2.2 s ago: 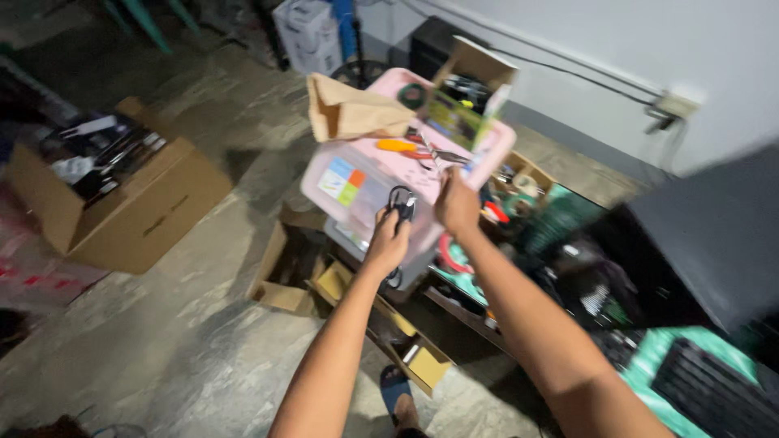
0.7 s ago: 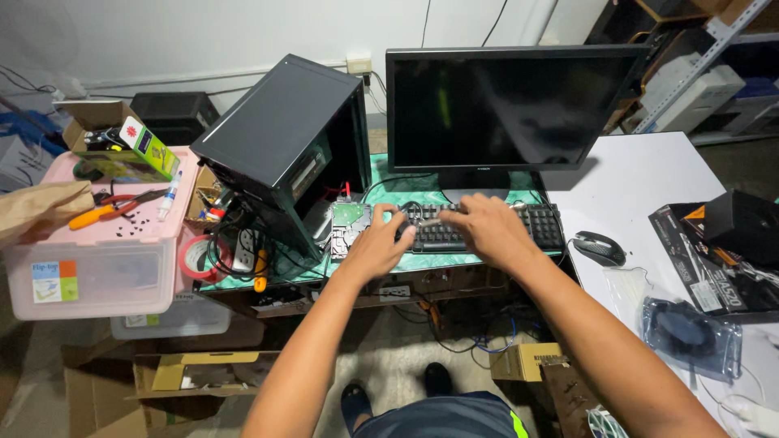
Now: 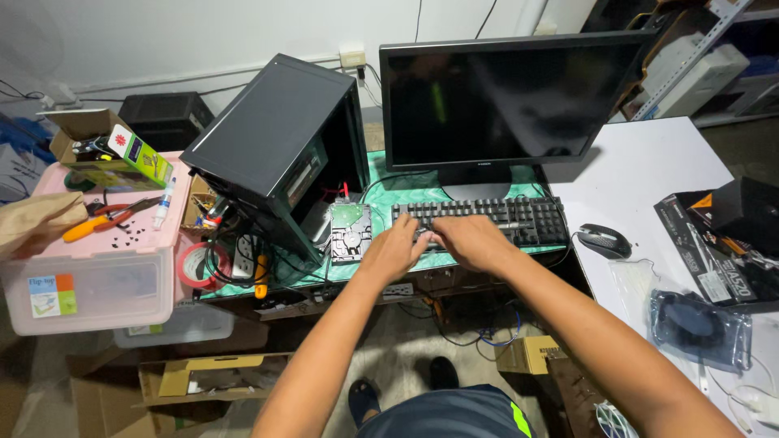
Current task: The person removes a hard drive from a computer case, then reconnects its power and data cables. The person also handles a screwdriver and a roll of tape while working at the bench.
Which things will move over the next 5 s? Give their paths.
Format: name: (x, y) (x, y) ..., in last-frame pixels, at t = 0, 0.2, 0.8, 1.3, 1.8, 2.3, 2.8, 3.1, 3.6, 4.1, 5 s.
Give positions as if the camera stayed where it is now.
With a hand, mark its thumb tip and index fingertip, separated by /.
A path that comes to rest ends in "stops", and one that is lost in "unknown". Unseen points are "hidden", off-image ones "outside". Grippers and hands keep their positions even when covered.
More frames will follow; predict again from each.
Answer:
black power cable: (420, 235) (423, 262) (414, 312) (411, 335) (401, 333) (384, 334) (360, 343) (334, 358) (313, 353) (308, 334) (309, 369)
slim metal pliers: (431, 236) (447, 244) (492, 265) (487, 310) hidden hidden hidden hidden hidden hidden hidden
left hand: (429, 237)/(415, 231) (429, 249)/(417, 251) (415, 260)/(413, 274) (407, 276)/(417, 293) (400, 272)/(412, 301) (384, 268)/(396, 290) (359, 274)/(372, 300) (329, 283)/(339, 303) (299, 288)/(309, 309) (295, 279)/(307, 299) (314, 303)/(323, 327)
right hand: (431, 241)/(441, 233) (432, 261)/(434, 250) (424, 286)/(433, 283) (421, 296)/(429, 298) (439, 295)/(440, 298) (422, 293)/(429, 302) (415, 349)/(423, 345) (398, 349)/(401, 346) (341, 371)/(352, 365) (336, 315)/(339, 321) (352, 296)/(346, 306)

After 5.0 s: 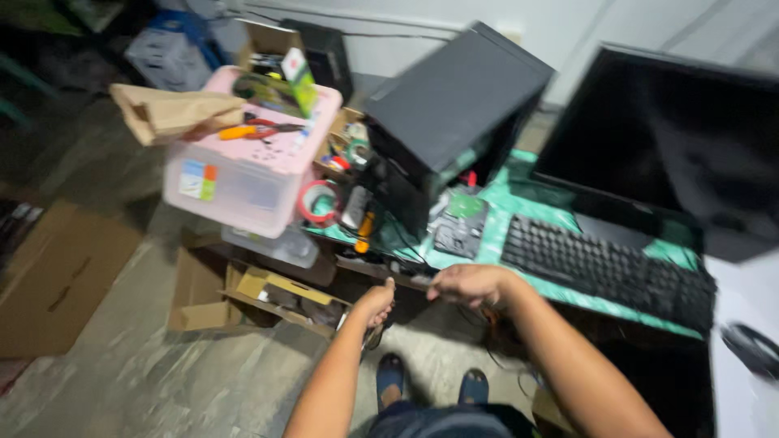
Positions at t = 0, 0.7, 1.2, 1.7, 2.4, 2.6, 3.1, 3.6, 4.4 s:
black power cable: (372, 331) (273, 263) (260, 241) (240, 238) (288, 186) (317, 185) (367, 158) (374, 147) (375, 152)
slim metal pliers: hidden (278, 130) (266, 152) stops
left hand: (397, 274)/(397, 299) (274, 201)/(281, 212) (240, 195)/(249, 197) (201, 200)/(211, 203) (280, 203)/(292, 204) (304, 202)/(312, 206) (352, 166)/(353, 161) (368, 152)/(364, 145) (376, 159)/(367, 164)
right hand: (442, 285)/(431, 292) (282, 158)/(282, 133) (306, 174)/(301, 162) (331, 252)/(335, 278) (309, 196)/(306, 179) (321, 198)/(314, 168) (408, 112)/(404, 86) (501, 39)/(526, 27) (489, 37)/(514, 45)

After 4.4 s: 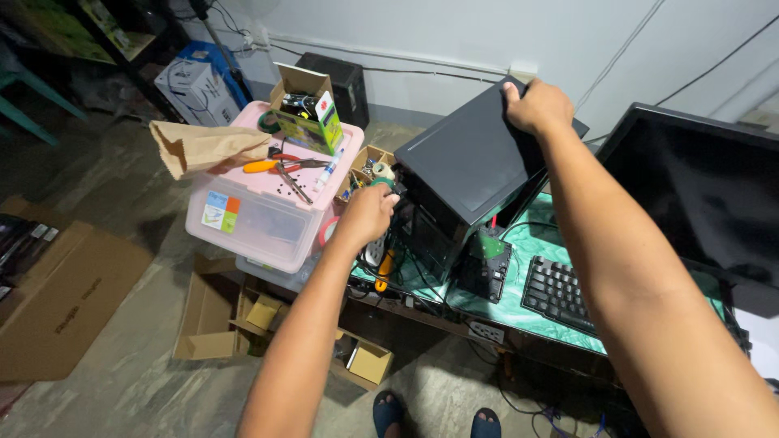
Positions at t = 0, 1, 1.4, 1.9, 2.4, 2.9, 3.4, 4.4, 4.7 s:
black power cable: (396, 191) (400, 195) (398, 192) (398, 189) (366, 245) (385, 301) (375, 315) (470, 371) (470, 374)
left hand: (397, 198)/(388, 202) (398, 191)/(393, 192) (401, 193)/(392, 194) (400, 191)/(391, 190) (340, 270)/(335, 259) (371, 308)/(372, 309) (358, 310)/(368, 308) (428, 382)/(417, 379) (425, 390)/(412, 381)
right hand: (509, 85)/(532, 92) (513, 90)/(532, 102) (511, 86)/(532, 99) (508, 85)/(531, 94) (472, 167)/(469, 167) (407, 334)/(409, 299) (425, 343)/(411, 335) (518, 360)/(518, 365) (541, 371)/(543, 356)

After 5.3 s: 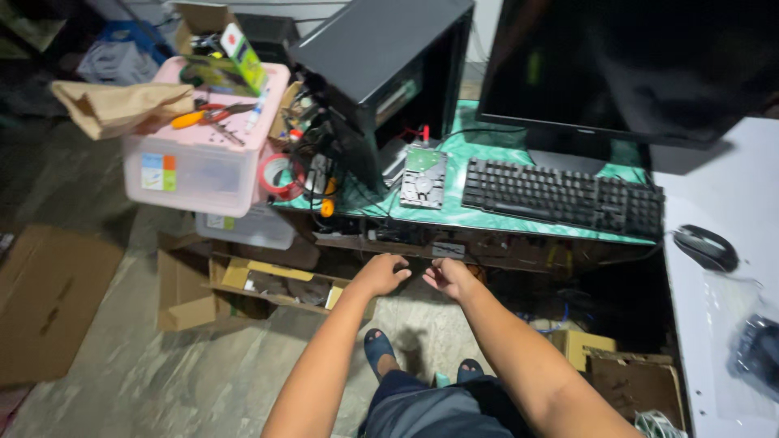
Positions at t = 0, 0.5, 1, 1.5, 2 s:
black power cable: (416, 268) (387, 289) (411, 255) (417, 245) (218, 227)
left hand: (410, 274)/(405, 264) (367, 306)/(362, 297) (350, 320)/(349, 317) (327, 297)/(327, 293) (203, 231)/(202, 217)
right hand: (426, 261)/(425, 257) (404, 272)/(403, 264) (426, 255)/(433, 252) (426, 251)/(427, 244) (221, 216)/(225, 211)

